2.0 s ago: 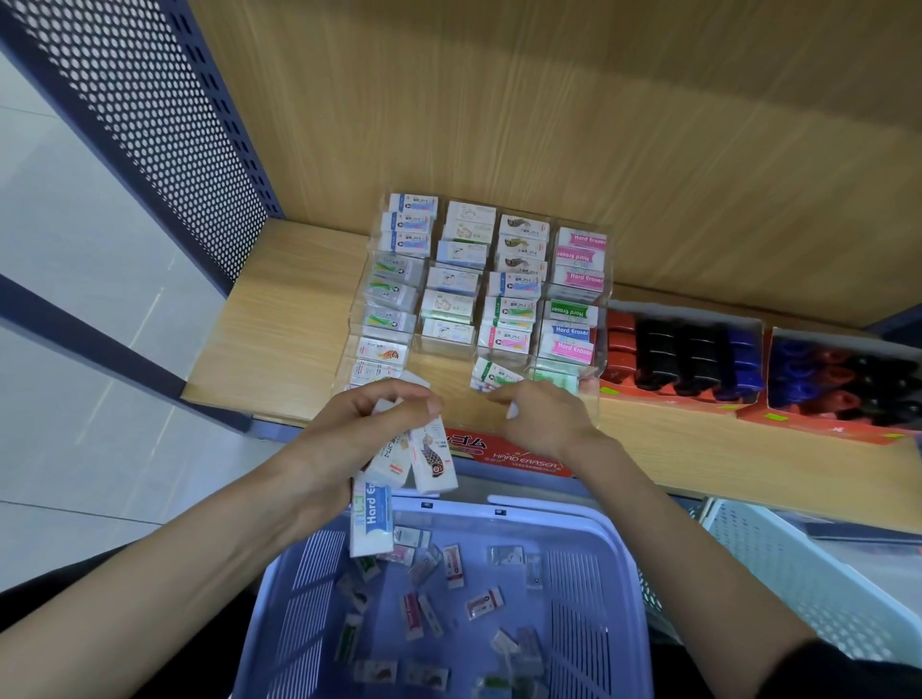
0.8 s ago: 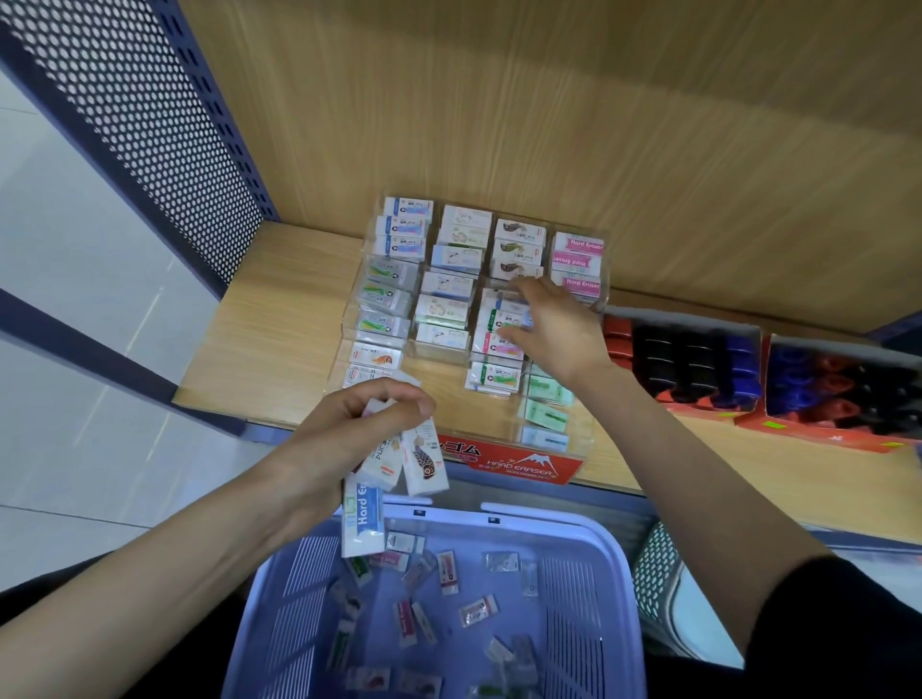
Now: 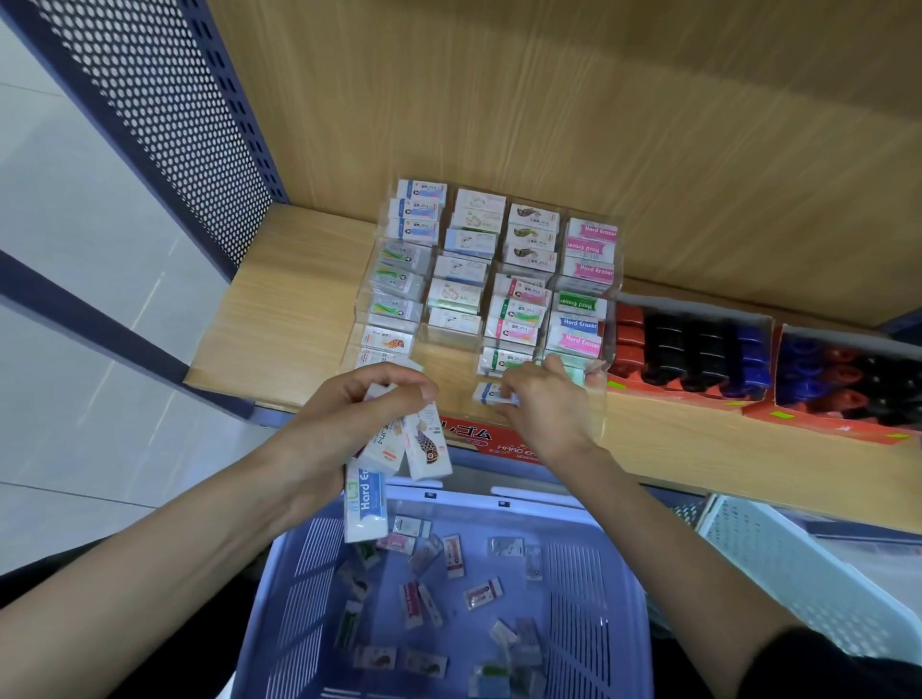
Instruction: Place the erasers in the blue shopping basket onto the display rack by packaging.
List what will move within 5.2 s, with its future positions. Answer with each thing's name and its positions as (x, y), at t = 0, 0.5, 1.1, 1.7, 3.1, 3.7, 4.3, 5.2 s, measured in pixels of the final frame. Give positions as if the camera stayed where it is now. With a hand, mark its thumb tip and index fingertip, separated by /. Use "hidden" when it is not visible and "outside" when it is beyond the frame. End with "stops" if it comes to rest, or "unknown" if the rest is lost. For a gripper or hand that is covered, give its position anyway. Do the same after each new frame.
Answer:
blue Hard Eraser: (366, 503) (370, 500) (369, 498) (369, 497) (366, 499) (369, 494) (374, 511) (376, 540)
white eraser with brown picture: (426, 442) (431, 441) (431, 437) (428, 437) (427, 440) (430, 436) (439, 456) (449, 496)
white eraser with orange picture: (383, 444) (386, 442) (385, 438) (385, 439) (383, 441) (386, 437) (397, 453) (408, 486)
small pink-and-white eraser: (523, 293) (523, 293) (525, 303) (493, 410) hidden hidden hidden hidden
white and pale blue eraser: hidden hidden hidden hidden hidden hidden (534, 417) (500, 405)
left hand: (438, 391)/(441, 391) (445, 391)/(443, 390) (443, 388)/(444, 385) (440, 387)/(441, 386) (439, 387)/(442, 387) (443, 383)/(443, 383) (453, 405)/(458, 400) (480, 442)/(479, 431)
right hand: (499, 402)/(505, 391) (509, 407)/(504, 389) (526, 316)/(526, 298) (509, 398)/(507, 392) (493, 403)/(503, 390) (500, 398)/(507, 393) (507, 425)/(507, 375) (510, 388)/(503, 371)

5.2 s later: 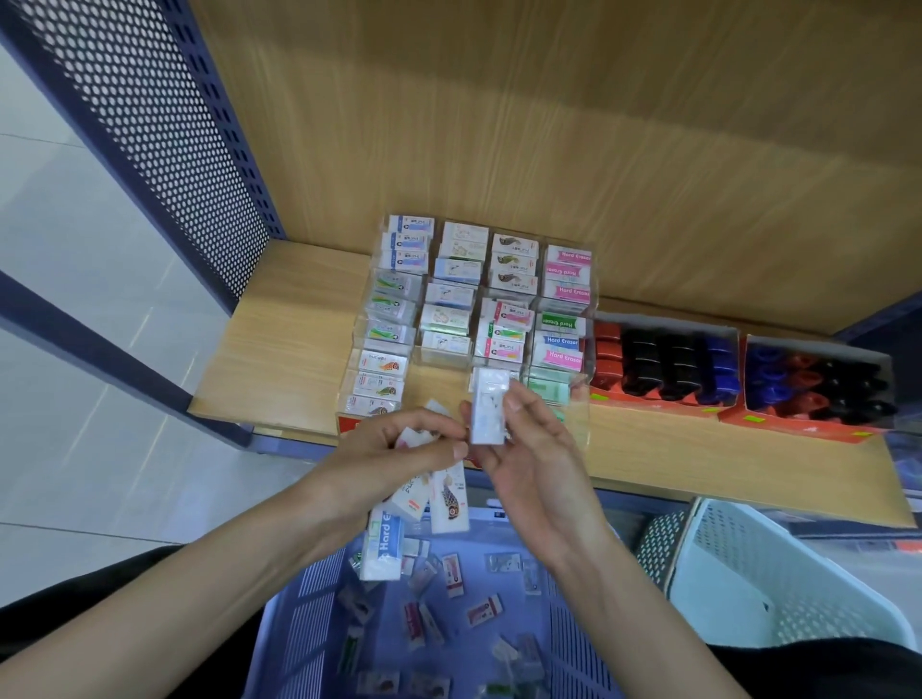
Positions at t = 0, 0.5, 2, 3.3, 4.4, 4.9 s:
blue Hard Eraser: (383, 542) (355, 489) (371, 498) (390, 492) stops
white eraser with brown picture: (448, 499) (403, 429) (418, 440) (438, 436) stops
white eraser with orange picture: (411, 491) (363, 436) (379, 446) (401, 440) stops
small green-and-white eraser: (493, 380) (493, 380) (493, 380) (493, 380) (483, 383) (481, 423)
white and pale blue eraser: (490, 406) (439, 316) (447, 316) stops
left hand: (474, 448)/(473, 439) (404, 385)/(404, 381) (424, 394)/(423, 393) (444, 392)/(441, 391) stops
right hand: (500, 399)/(492, 385) (437, 321)/(439, 325) (486, 426)/(484, 418) (481, 433)/(487, 422) (524, 437)/(496, 398) (487, 419)/(472, 405)

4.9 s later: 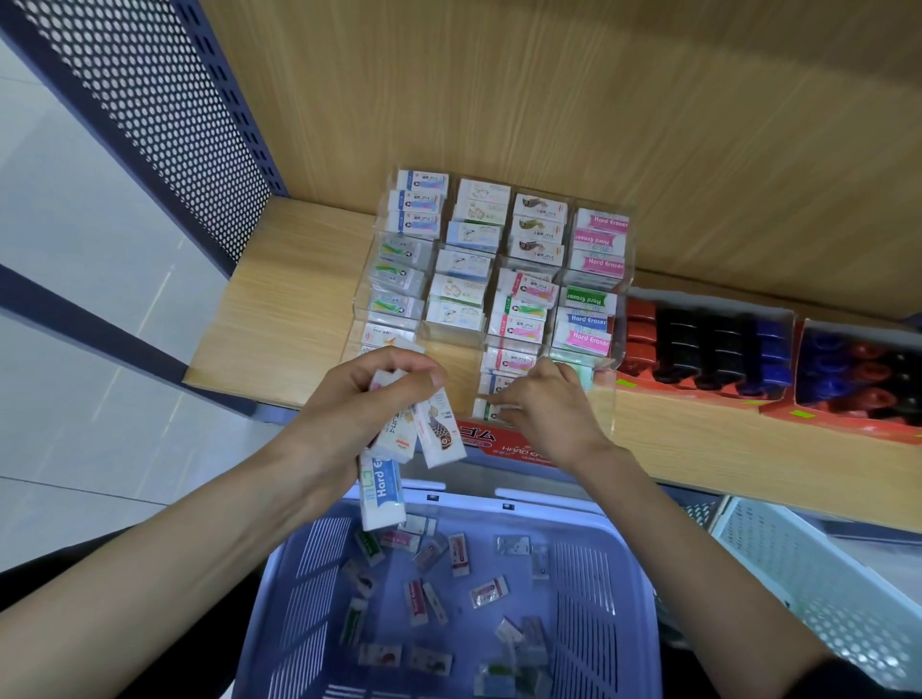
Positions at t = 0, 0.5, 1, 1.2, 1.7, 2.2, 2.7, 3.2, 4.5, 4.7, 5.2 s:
blue Hard Eraser: (382, 491) (379, 493) (384, 493) (384, 491) (381, 487) (380, 487) (391, 488) (300, 520) (367, 482) (359, 479) (299, 479)
pink Hard Eraser: hidden hidden hidden hidden hidden hidden hidden hidden hidden (354, 416) (284, 409)
white eraser with brown picture: (439, 429) (437, 433) (442, 432) (442, 431) (437, 426) (434, 423) (446, 423) (437, 387) hidden hidden hidden
white eraser with orange picture: (395, 434) (393, 435) (398, 435) (399, 433) (394, 430) (391, 428) (403, 428) (303, 456) (372, 389) (370, 396) (391, 359)
small pink-and-white eraser: (509, 362) (500, 378) (494, 388) (503, 390) stops
small pink-and-white eraser: (529, 287) (529, 287) (529, 287) (529, 287) (523, 337) (505, 365) stops
left hand: (447, 376)/(447, 375) (448, 379)/(445, 377) (452, 377)/(450, 380) (451, 378)/(450, 380) (442, 374)/(442, 373) (439, 370)/(436, 370) (449, 369)/(440, 372) (328, 394)/(331, 400) (345, 325)/(388, 359) (336, 328)/(377, 363) (297, 354)/(317, 356)
right hand: (500, 403)/(484, 387) (527, 418)/(486, 373) (528, 414)/(492, 375) (550, 340)/(534, 312) (524, 354)/(526, 325) (539, 406)/(534, 390) (498, 375)/(487, 390) (441, 394)/(448, 385) (345, 425)/(380, 398) (384, 415)/(387, 392) (405, 374)/(396, 338)

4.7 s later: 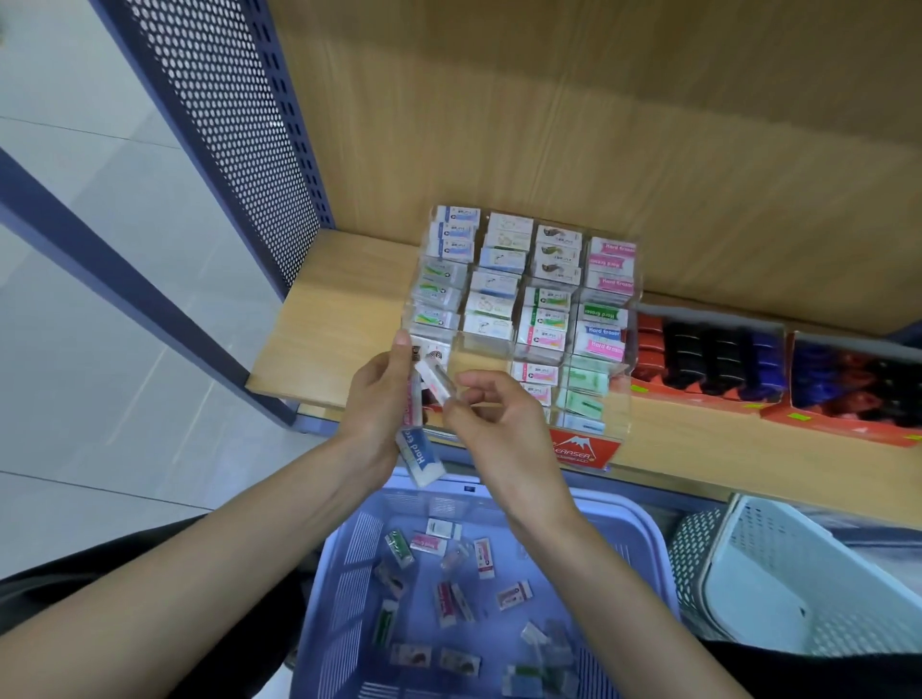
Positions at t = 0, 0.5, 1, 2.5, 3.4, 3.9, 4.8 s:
blue Hard Eraser: (419, 455) (366, 457) (363, 460) (362, 450) (552, 366) (656, 339) (616, 302)
pink Hard Eraser: (415, 402) (354, 398) (351, 398) (350, 389) (531, 339) (601, 324) (604, 332)
white eraser with orange picture: (435, 380) (434, 363) (417, 374) hidden hidden hidden hidden
white eraser with dark picture: hidden (363, 353) (366, 355) (413, 358) (421, 353) stops
left hand: (403, 329)/(433, 359) (367, 351)/(381, 355) (370, 355)/(383, 366) (333, 342)/(372, 349) (508, 335)/(504, 325) (594, 311)/(593, 309) (534, 335)/(539, 337)
right hand: (446, 396)/(448, 377) (447, 375)/(438, 346) (435, 385)/(412, 363) (413, 359)/(403, 341) (555, 379)/(559, 354) (661, 348)/(677, 330) (617, 294)/(607, 285)

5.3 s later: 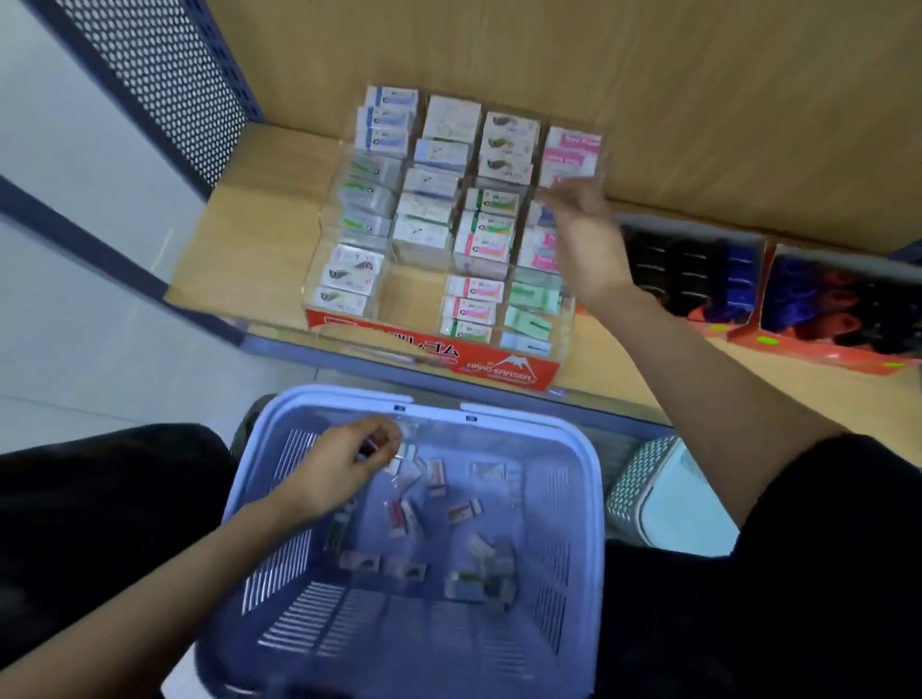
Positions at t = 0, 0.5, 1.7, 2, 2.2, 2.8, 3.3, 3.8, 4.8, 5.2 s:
white eraser with small picture: hidden hidden (434, 492) (439, 486) (433, 482) (387, 417) (365, 270) (344, 251) (348, 256) (351, 261)
small pink-and-white eraser: hidden hidden hidden hidden (437, 494) (382, 452) (290, 337) (284, 322) stops
small blue-and-white eraser: hidden (394, 450) (383, 466) (388, 471) (384, 479) (314, 422) (233, 316) stops
small pink-and-white eraser: hidden hidden hidden (392, 509) (371, 522) (305, 489) hidden hidden hidden hidden
left hand: (400, 445)/(402, 448) (376, 499)/(378, 470) (395, 481)/(390, 477) (407, 501)/(405, 477) (412, 497)/(398, 479) (344, 441)/(332, 415) (267, 325)/(251, 308) (262, 315)/(245, 297) stops
right hand: (578, 241)/(543, 196) (430, 507)/(440, 464) (426, 488)/(435, 486) (425, 485)/(432, 478) (430, 464)/(434, 472) (406, 398)/(385, 404) (375, 268)/(383, 276) (353, 238)/(376, 243) (363, 259)/(374, 244) (351, 270)/(362, 246)

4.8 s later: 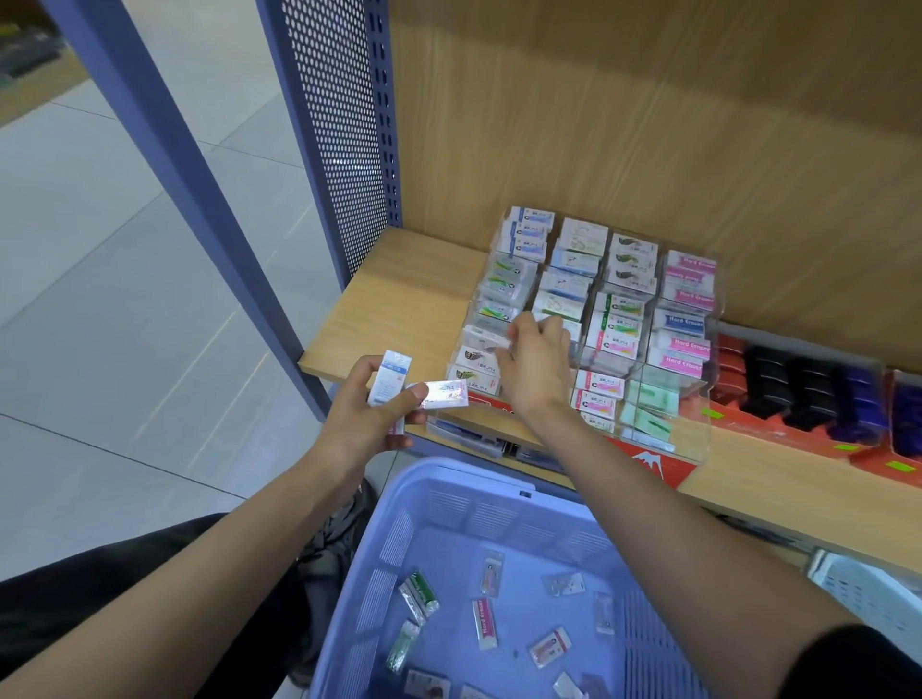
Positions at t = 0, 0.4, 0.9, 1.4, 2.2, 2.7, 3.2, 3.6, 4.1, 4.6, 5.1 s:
white eraser with small picture: (486, 339) (486, 343) (508, 326) (475, 332) (488, 342) stops
small pink-and-white eraser: (442, 393) (443, 392) (442, 393) (446, 394) (455, 401) (570, 389) (633, 323) (599, 410) hidden hidden hidden
small blue-and-white eraser: (389, 378) (388, 377) (388, 378) (393, 379) (400, 385) (463, 384) (523, 354) (516, 375) (571, 407) (617, 423) (611, 417)
small pink-and-white eraser: hidden hidden hidden hidden (410, 429) (467, 409) (519, 389) (508, 408) (542, 437) (569, 412) (562, 429)
left hand: (426, 385)/(407, 366) (426, 382)/(408, 364) (425, 383)/(406, 365) (429, 385)/(412, 365) (433, 389)/(420, 375) (500, 390)/(490, 373) (527, 344)/(541, 340) (520, 365)/(534, 360) (566, 413)/(577, 392) (612, 444)/(603, 404) (597, 436)/(595, 416)
right hand: (501, 343)/(509, 331) (488, 351)/(495, 331) (518, 314)/(520, 308) (475, 331)/(463, 314) (471, 387)/(463, 385) (573, 408)/(593, 389) (634, 326)/(656, 318) (606, 416)/(610, 397) (585, 394)/(576, 376) (620, 447)/(625, 416) (627, 432)/(623, 418)

